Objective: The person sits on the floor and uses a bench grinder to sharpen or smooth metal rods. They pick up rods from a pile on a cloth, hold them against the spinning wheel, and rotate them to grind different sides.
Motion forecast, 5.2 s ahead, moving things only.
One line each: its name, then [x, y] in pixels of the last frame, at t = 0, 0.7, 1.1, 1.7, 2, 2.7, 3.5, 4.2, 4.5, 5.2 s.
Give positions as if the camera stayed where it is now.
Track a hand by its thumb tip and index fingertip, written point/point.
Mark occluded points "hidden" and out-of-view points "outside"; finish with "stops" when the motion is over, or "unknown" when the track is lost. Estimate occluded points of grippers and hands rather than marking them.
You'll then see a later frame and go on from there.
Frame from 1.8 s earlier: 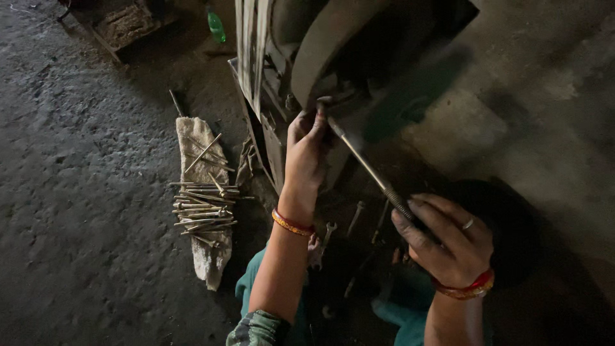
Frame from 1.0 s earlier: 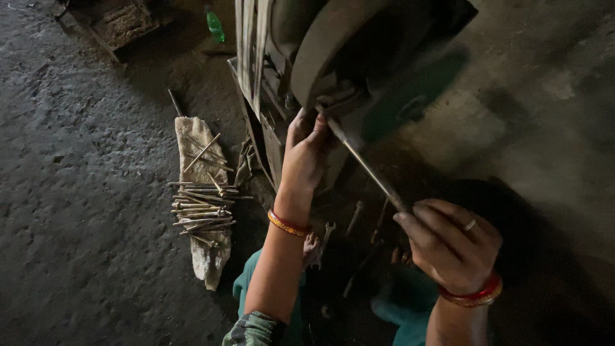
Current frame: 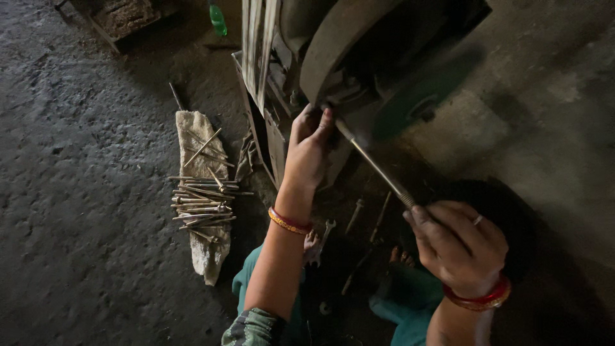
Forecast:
long metal rod: [378, 168] [381, 164] [371, 161] [360, 165] [361, 163] [369, 164] [372, 166] [362, 158] [362, 159] [373, 167]
left hand: [327, 111]/[327, 100] [323, 109]/[326, 96] [312, 109]/[318, 116] [300, 118]/[310, 121] [302, 118]/[312, 116] [317, 117]/[317, 110] [314, 118]/[314, 107] [301, 111]/[316, 113] [306, 107]/[318, 113] [316, 116]/[328, 115]
right hand: [408, 213]/[417, 210] [430, 203]/[419, 203] [417, 199]/[411, 199] [408, 196]/[404, 196] [409, 197]/[408, 195] [413, 202]/[413, 205] [413, 196]/[407, 198] [410, 190]/[401, 191] [419, 194]/[404, 196] [426, 206]/[414, 203]

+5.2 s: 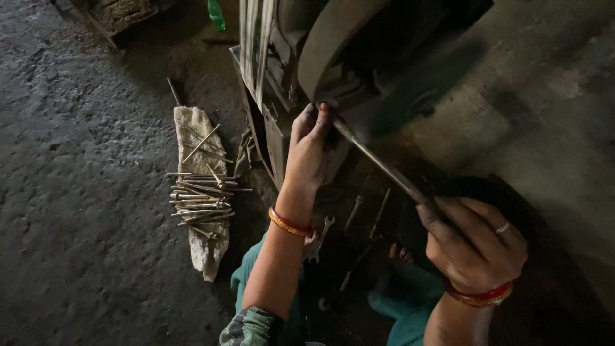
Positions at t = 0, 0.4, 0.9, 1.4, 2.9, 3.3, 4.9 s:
long metal rod: [381, 163] [380, 165] [378, 162] [385, 168] [334, 204] [332, 191] hidden
left hand: [320, 110]/[333, 109] [326, 109]/[338, 111] [328, 109]/[335, 111] [323, 109]/[328, 102] outside outside [459, 342]/[458, 334]
right hand: [437, 204]/[425, 201] [425, 207]/[425, 205] [421, 204]/[427, 205] [443, 214]/[425, 211] [351, 256]/[352, 228] [350, 241]/[351, 217] unknown

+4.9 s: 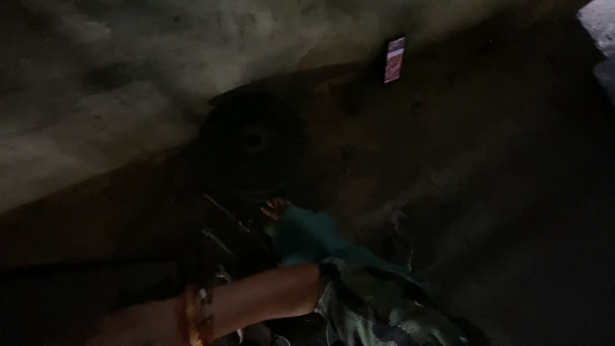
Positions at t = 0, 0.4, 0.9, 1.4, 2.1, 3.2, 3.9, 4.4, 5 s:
left hand: [273, 248]/[272, 238] outside outside outside outside outside outside outside outside

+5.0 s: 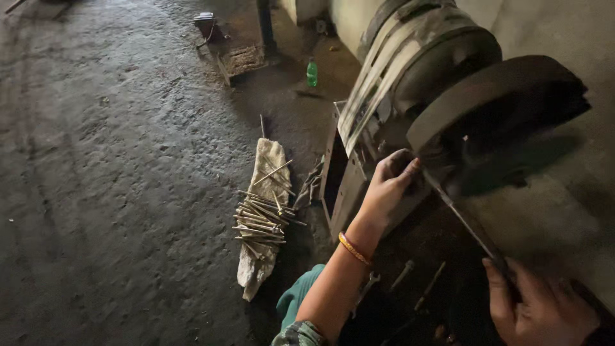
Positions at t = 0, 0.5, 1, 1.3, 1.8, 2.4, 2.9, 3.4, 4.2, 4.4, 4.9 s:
long metal rod: [461, 217] [475, 221] [444, 215] [439, 209] [440, 209] [441, 209] [424, 215] [438, 220] [437, 214] [440, 214] [442, 215]
left hand: [418, 162]/[421, 161] [433, 167]/[438, 166] [396, 161]/[393, 154] [399, 158]/[399, 157] [403, 162]/[405, 158] [415, 170]/[408, 158] [449, 199]/[445, 192] [431, 183]/[432, 182] [401, 163]/[405, 163] [402, 163]/[406, 164] [400, 162]/[400, 161]
right hand: [493, 270]/[509, 270] [487, 260]/[509, 269] [471, 248]/[493, 251] [468, 247]/[489, 249] [470, 253]/[490, 251] [464, 253]/[484, 247] [451, 252]/[457, 245] [462, 277]/[484, 267] [467, 257]/[486, 255] stops

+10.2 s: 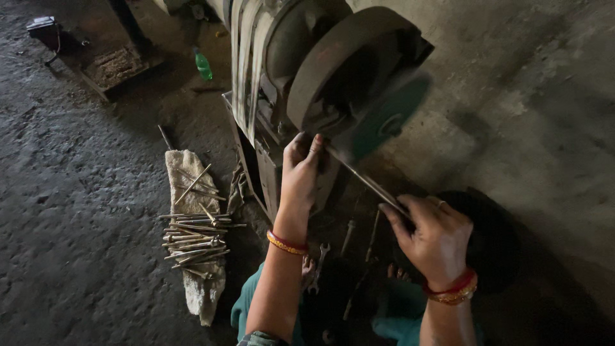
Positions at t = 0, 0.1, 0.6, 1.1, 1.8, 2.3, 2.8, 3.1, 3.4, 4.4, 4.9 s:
left hand: [317, 135]/[314, 139] [320, 136]/[318, 143] [319, 135]/[321, 145] [318, 136]/[321, 138] [312, 136]/[311, 132] [312, 137]/[306, 135] [311, 134]/[307, 131] [314, 134]/[315, 138] [312, 139]/[316, 142] [357, 163]/[367, 158] [361, 172]/[379, 179]
right hand: [386, 204]/[401, 198] [387, 205]/[402, 196] [388, 201]/[402, 196] [386, 201]/[400, 196] [387, 200]/[401, 195] [386, 198]/[401, 192] [388, 196]/[398, 189] [386, 197]/[396, 190] [385, 202]/[400, 189] [394, 199]/[406, 191] [398, 207]/[410, 199]

